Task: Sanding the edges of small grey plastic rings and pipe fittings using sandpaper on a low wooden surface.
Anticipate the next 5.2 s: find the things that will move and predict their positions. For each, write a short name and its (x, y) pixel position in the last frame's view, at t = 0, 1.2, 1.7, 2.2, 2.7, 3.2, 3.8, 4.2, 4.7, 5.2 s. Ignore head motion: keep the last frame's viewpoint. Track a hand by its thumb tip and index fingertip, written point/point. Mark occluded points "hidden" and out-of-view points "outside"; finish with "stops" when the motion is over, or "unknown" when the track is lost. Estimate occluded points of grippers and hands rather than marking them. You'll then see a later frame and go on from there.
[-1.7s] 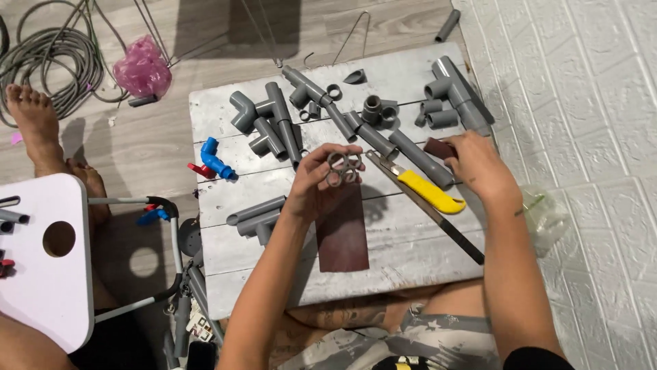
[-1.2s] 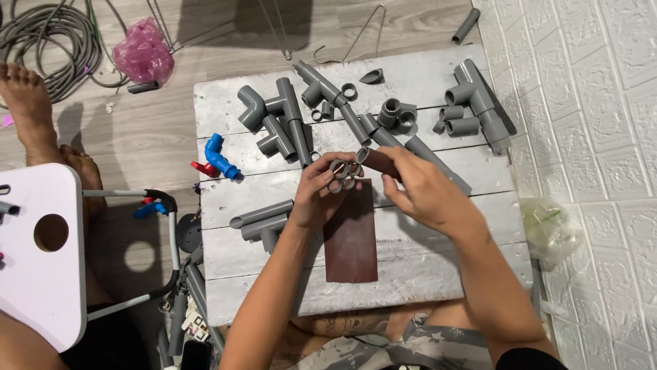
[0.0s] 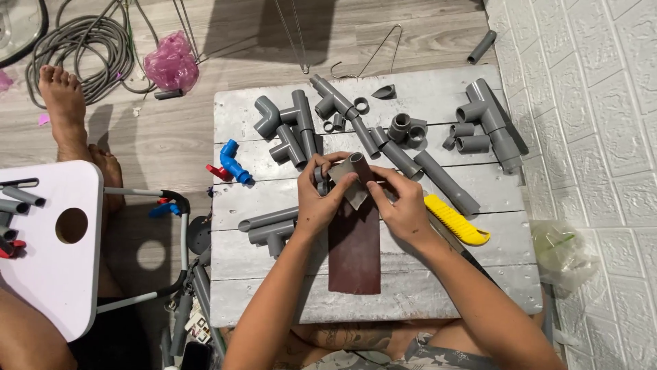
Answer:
cluster of joined grey plastic rings: (321, 180) (330, 182) (327, 183) (311, 185) (291, 181) (303, 181) (331, 180) (331, 186) (329, 180) (329, 179)
small piece of brown sandpaper: (354, 180) (369, 177) (368, 179) (352, 175) (336, 166) (344, 173) (360, 176) (363, 183) (355, 180) (357, 179)
short grey plastic pipe: (360, 168) (383, 230) (383, 230) (383, 230) (407, 285) (402, 232) (397, 166) stops
left hand: (359, 173)/(327, 180) (362, 175)/(334, 180) (360, 172)/(331, 183) (341, 164)/(318, 184) (313, 157)/(300, 176) (332, 166)/(308, 181) (302, 160)/(336, 165) (305, 154)/(342, 179) (306, 144)/(335, 178) (304, 142)/(335, 179)
right hand: (370, 183)/(368, 170) (374, 171)/(376, 165) (375, 178)/(374, 161) (364, 187)/(358, 169) (416, 293)/(407, 284) (338, 189)/(340, 163) (366, 186)/(359, 171) (356, 188)/(340, 179) stops

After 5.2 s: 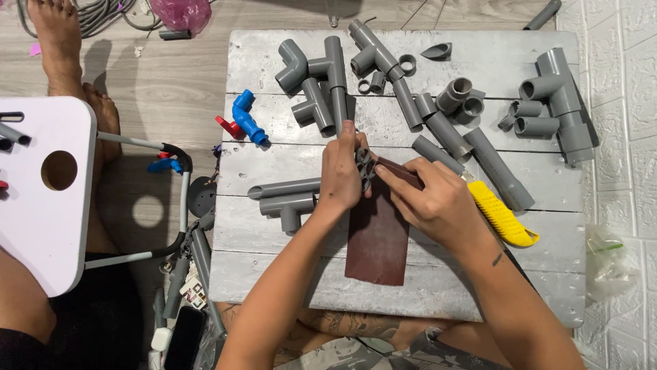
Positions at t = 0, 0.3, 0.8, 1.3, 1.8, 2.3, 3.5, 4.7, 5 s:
cluster of joined grey plastic rings: (364, 168) (364, 166) (365, 169) (363, 167) (368, 171) (364, 170) (353, 172) (356, 168) (349, 156)
small piece of brown sandpaper: (398, 172) (402, 169) (397, 176) (410, 172) (396, 175) (398, 178) (392, 173) (361, 155) (353, 159)
left hand: (342, 121)/(371, 167) (343, 122)/(371, 167) (345, 124)/(373, 167) (341, 125)/(372, 162) (349, 130)/(375, 164) (344, 129)/(372, 161) (326, 126)/(364, 165) (340, 136)/(364, 142) (332, 127)/(374, 121)
right hand: (393, 178)/(376, 166) (396, 178)/(385, 165) (390, 184)/(374, 170) (403, 178)/(391, 165) (391, 183)/(380, 170) (390, 186)/(377, 170) (391, 196)/(376, 167) (371, 188)/(362, 161) (360, 197)/(352, 164)

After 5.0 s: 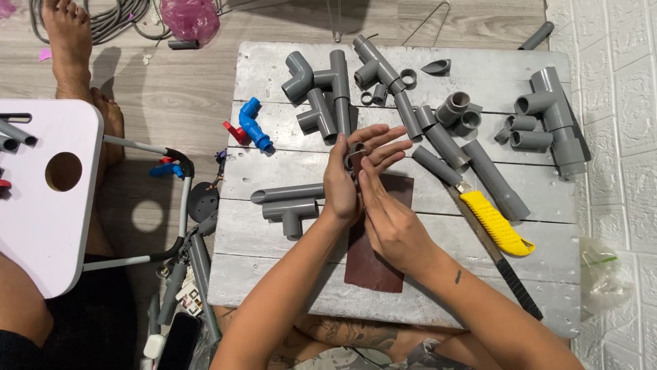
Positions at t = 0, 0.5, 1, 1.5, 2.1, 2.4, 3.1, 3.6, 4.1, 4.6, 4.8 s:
cluster of joined grey plastic rings: (355, 161) (358, 168) (383, 165) (379, 149) (383, 152) (382, 154) (383, 155) (394, 146) (400, 147) stops
small piece of brown sandpaper: (359, 163) (364, 161) (387, 159) (382, 152) (384, 153) (383, 151) (388, 153) (398, 150) (402, 148) (406, 142) (405, 139)
left hand: (339, 133)/(380, 129) (353, 139)/(375, 122) (382, 153)/(405, 117) (381, 154)/(386, 100) (390, 164)/(390, 101) (390, 164)/(389, 101) (394, 164)/(381, 126) (398, 153)/(396, 126) (405, 154)/(406, 125) stops
right hand: (365, 201)/(358, 168) (367, 204)/(365, 166) (382, 193)/(392, 152) (382, 197)/(387, 154) (387, 191)/(391, 147) (389, 190)/(392, 145) (407, 187)/(397, 146) (400, 185)/(413, 143) (411, 170)/(416, 133) (414, 176)/(415, 139) (413, 175)/(414, 139)

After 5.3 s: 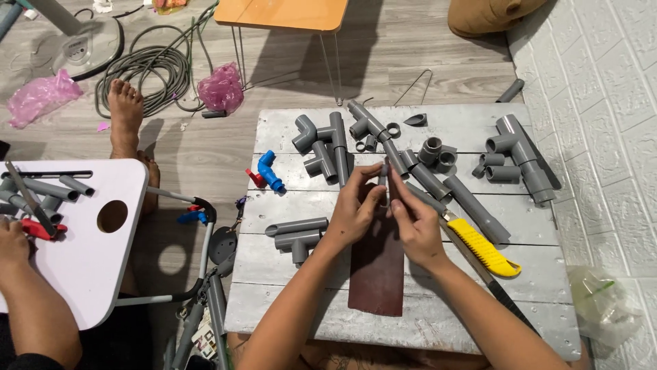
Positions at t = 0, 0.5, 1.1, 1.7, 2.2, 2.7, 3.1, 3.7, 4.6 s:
cluster of joined grey plastic rings: (383, 182) (384, 181) (388, 185) (390, 187) (360, 178) (396, 278) (391, 267) (388, 252) (391, 226)
small piece of brown sandpaper: (390, 180) (391, 179) (395, 176) (397, 179) (434, 178) (423, 192) stops
left hand: (383, 184)/(382, 167) (387, 187)/(386, 173) (385, 192)/(385, 172) (388, 193)/(389, 176) (364, 183)/(370, 168) (398, 291)/(401, 246) (370, 305)/(366, 280) (377, 310)/(373, 282) (380, 301)/(377, 271)
right hand: (396, 202)/(392, 172) (394, 204)/(391, 171) (399, 198)/(396, 167) (398, 196)/(393, 164) (460, 190)/(450, 180) (417, 286)/(406, 279) (397, 287)/(392, 282) (389, 270)/(377, 258) (389, 241)/(378, 226)

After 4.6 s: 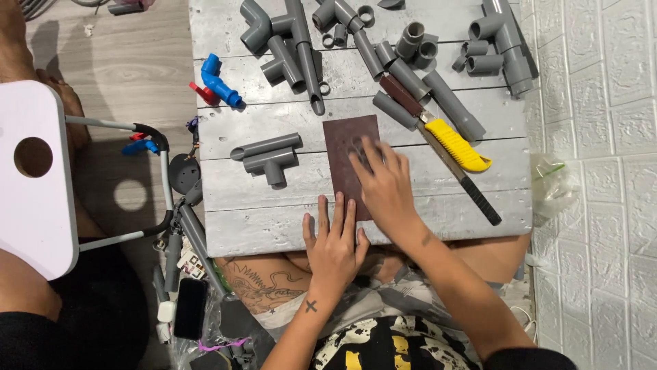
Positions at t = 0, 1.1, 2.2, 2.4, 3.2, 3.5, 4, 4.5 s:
cluster of joined grey plastic rings: (364, 152) hidden (353, 136) (353, 138) (355, 145) (366, 211) (385, 238) (399, 249)
left hand: (358, 227)/(353, 200) (358, 215)/(342, 187) (357, 217)/(343, 189) (358, 221)/(344, 193) (363, 227)/(348, 199) (312, 225)/(328, 224) (374, 274)/(368, 213) (393, 279)/(388, 222)
right hand: (364, 168)/(350, 153) (362, 177)/(348, 155) (358, 161)/(345, 137) (370, 193)/(358, 171) (360, 164)/(355, 144) (391, 221)/(372, 198) (410, 239)/(389, 227) (426, 253)/(397, 235)

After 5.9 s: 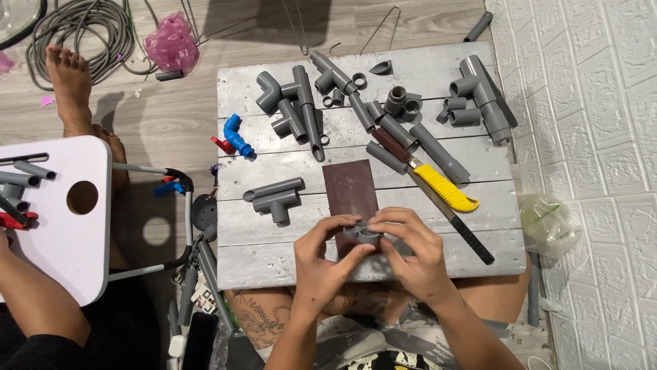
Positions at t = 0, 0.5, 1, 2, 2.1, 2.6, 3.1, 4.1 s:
cluster of joined grey plastic rings: (362, 233) (363, 232) (362, 220) (363, 204) (362, 211) (370, 185) (378, 182) (390, 175)
large sheet of brown sandpaper: (352, 207) (352, 207) (352, 207) (356, 198) (353, 198) (361, 189) stops
left hand: (373, 251)/(355, 223) (361, 234)/(359, 227) (359, 230)/(351, 214) (336, 233)/(338, 203) (329, 229)/(329, 203) (341, 224)/(333, 200) (342, 221)/(329, 194) (344, 220)/(331, 191)
right hand: (377, 244)/(371, 230) (380, 228)/(370, 222) (377, 221)/(372, 207) (363, 217)/(352, 206) (365, 221)/(350, 208) (377, 206)/(363, 191) (386, 206)/(368, 186) (391, 194)/(381, 175)

